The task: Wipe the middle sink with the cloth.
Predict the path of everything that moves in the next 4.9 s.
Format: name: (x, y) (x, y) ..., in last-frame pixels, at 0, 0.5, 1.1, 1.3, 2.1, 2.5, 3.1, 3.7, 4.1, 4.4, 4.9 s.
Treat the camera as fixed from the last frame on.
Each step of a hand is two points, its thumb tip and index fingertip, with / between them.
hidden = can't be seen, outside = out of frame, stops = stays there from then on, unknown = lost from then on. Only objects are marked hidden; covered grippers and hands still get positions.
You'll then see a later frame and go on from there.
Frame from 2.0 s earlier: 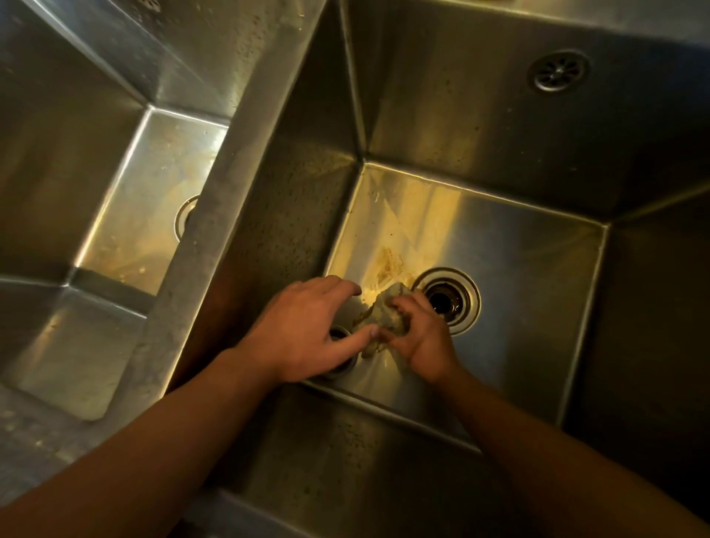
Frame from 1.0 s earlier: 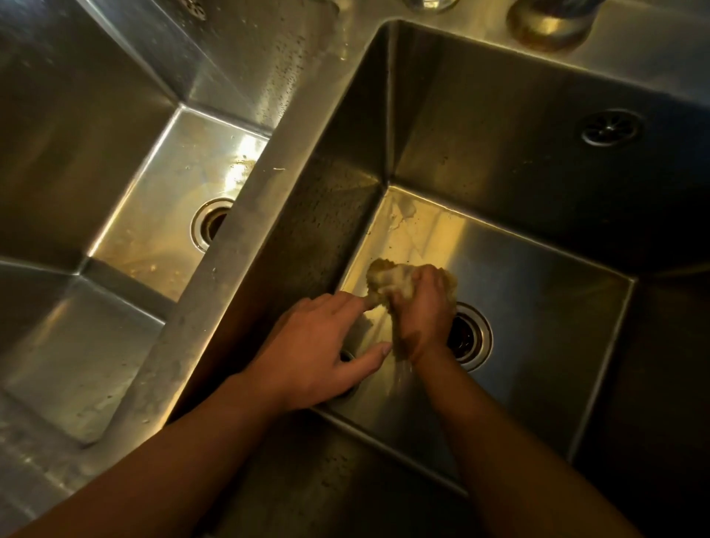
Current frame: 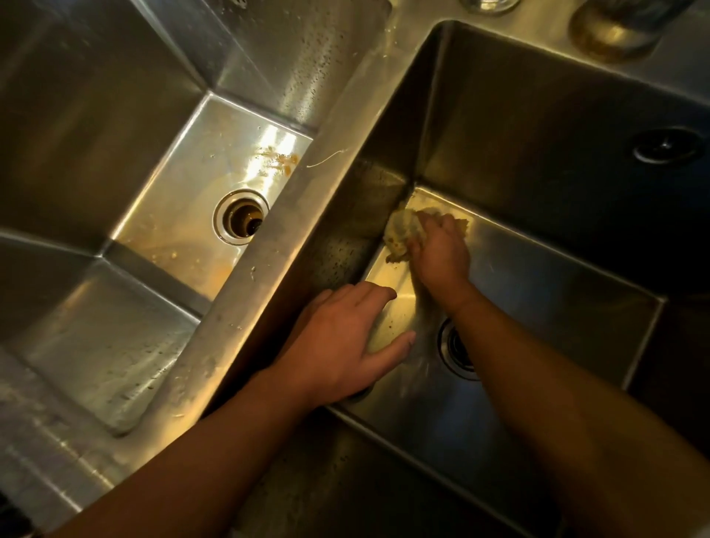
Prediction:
stained yellowish cloth: (410, 232) (395, 336) (435, 343) (470, 274) (477, 256) (477, 256) (483, 242) (457, 241) (437, 220) (401, 230) (433, 308)
left hand: (413, 331)/(398, 293) (404, 327)/(397, 296) (417, 338)/(408, 300) (426, 330)/(417, 293) (459, 299)/(448, 268) (452, 302)/(441, 269) (437, 295)/(426, 264) (428, 279)/(417, 256) (432, 280)/(418, 256) (425, 279)/(413, 264) (428, 282)/(416, 266)
right hand: (414, 239)/(422, 213) (399, 351)/(398, 317) (447, 351)/(448, 326) (478, 281)/(490, 260) (476, 269)/(503, 243) (478, 272)/(503, 245) (485, 251)/(512, 239) (468, 251)/(482, 226) (447, 232)/(458, 203) (405, 237)/(404, 210) (441, 308)/(429, 290)

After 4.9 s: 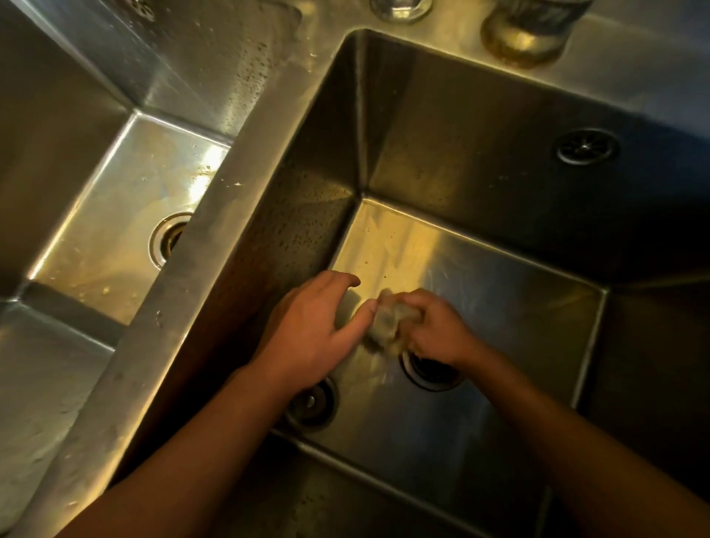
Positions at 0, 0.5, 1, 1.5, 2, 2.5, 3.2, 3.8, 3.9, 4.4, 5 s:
stained yellowish cloth: (389, 323) (441, 276) (406, 271) (399, 259) (355, 276) (384, 368) (414, 276) (503, 373) (468, 405) (387, 424) (382, 402)
left hand: (374, 301)/(364, 283) (379, 305)/(371, 282) (380, 304)/(370, 281) (375, 300)/(366, 279) (375, 319)/(362, 306) (371, 316)/(358, 299) (392, 331)/(379, 311) (422, 372)/(408, 336) (406, 390)/(398, 345) (365, 433)/(361, 376) (365, 428)/(362, 365)
right hand: (397, 322)/(384, 304) (452, 273)/(476, 250) (414, 266)/(419, 254) (396, 263)/(408, 235) (351, 293)/(350, 261) (390, 386)/(381, 356) (414, 290)/(423, 261) (501, 373)/(523, 364) (462, 403)/(483, 388) (394, 440)/(392, 407) (381, 407)/(387, 380)

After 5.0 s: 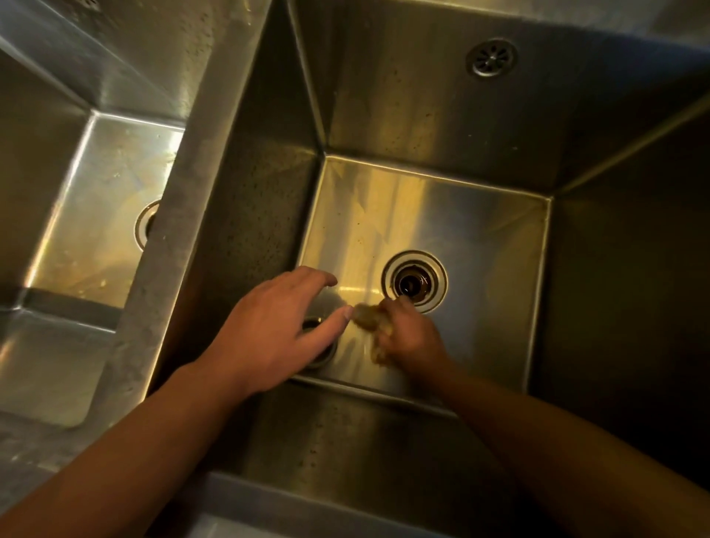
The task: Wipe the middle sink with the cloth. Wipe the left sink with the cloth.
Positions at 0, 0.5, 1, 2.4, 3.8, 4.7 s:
stained yellowish cloth: (374, 328) (362, 327) (354, 326) (418, 368) hidden hidden
left hand: (351, 309)/(344, 274) (347, 302)/(341, 270) (339, 293)/(326, 258) (342, 296)/(335, 265) unknown
right hand: (374, 333)/(375, 310) (351, 327)/(357, 309) (347, 336)/(347, 304) (431, 382)/(420, 346) unknown

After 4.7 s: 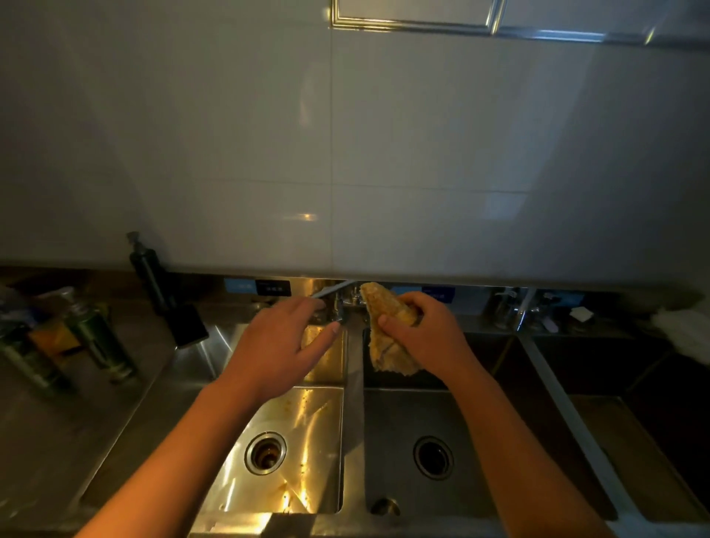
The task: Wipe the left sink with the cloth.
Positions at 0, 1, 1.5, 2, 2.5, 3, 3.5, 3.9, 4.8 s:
stained yellowish cloth: (388, 327) (349, 376) (262, 371) (242, 409) (265, 425) (271, 426) (287, 405) (289, 407) (303, 408)
left hand: (336, 323)/(328, 304) (286, 368)/(272, 355) (190, 361)/(194, 358) (188, 392)/(194, 390) (233, 418)/(234, 414) (234, 411)/(235, 407) (240, 402)/(241, 400) (243, 403)/(243, 405) (238, 393)/(239, 392)
right hand: (380, 315)/(391, 300) (341, 366)/(348, 351) (256, 363)/(267, 357) (236, 403)/(246, 400) (260, 422)/(272, 416) (269, 418)/(281, 414) (284, 405)/(303, 392) (286, 407)/(302, 392) (299, 406)/(314, 394)

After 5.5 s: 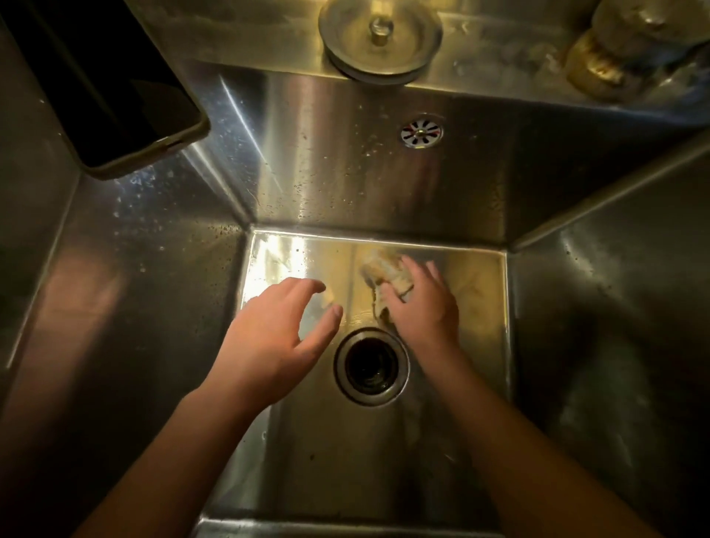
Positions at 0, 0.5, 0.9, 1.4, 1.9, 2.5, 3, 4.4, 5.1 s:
stained yellowish cloth: (387, 282) (422, 261) (467, 291) (454, 270) (419, 317) (300, 283) (268, 364) (326, 436) (272, 457)
left hand: (340, 308)/(327, 285) (356, 333)/(344, 311) (358, 334)/(344, 312) (365, 334)/(350, 313) (360, 350)/(342, 326) (277, 402)/(260, 376) (266, 398)/(251, 388) outside/(222, 496) outside/(232, 496)
right hand: (388, 282)/(404, 252) (429, 277)/(436, 246) (470, 307)/(486, 282) (457, 282)/(475, 255) (419, 327)/(444, 296) (312, 289)/(312, 253) (284, 375)/(256, 343) (348, 451)/(326, 404) (282, 479)/(280, 423)

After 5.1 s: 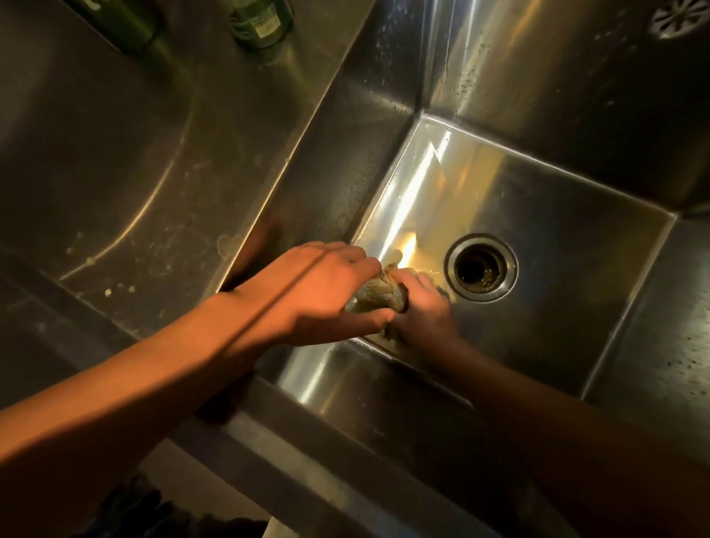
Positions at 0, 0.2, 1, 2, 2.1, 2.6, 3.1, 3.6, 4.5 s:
stained yellowish cloth: (379, 295) (385, 305) (392, 297) (546, 300) (566, 329) (461, 318) (509, 400) (553, 342) (474, 362)
left hand: (394, 312)/(375, 278) (397, 312)/(377, 277) (404, 290)/(381, 267) (464, 331)/(456, 285) (476, 342)/(464, 296) (451, 329)/(441, 294) (464, 326)/(456, 293) (482, 306)/(466, 275) (466, 283)/(453, 262)
right hand: (382, 313)/(393, 275) (390, 331)/(394, 286) (391, 325)/(394, 284) (543, 312)/(567, 280) (552, 338)/(586, 311) (461, 338)/(469, 297) (505, 430)/(506, 390) (550, 341)/(589, 324) (490, 377)/(479, 331)

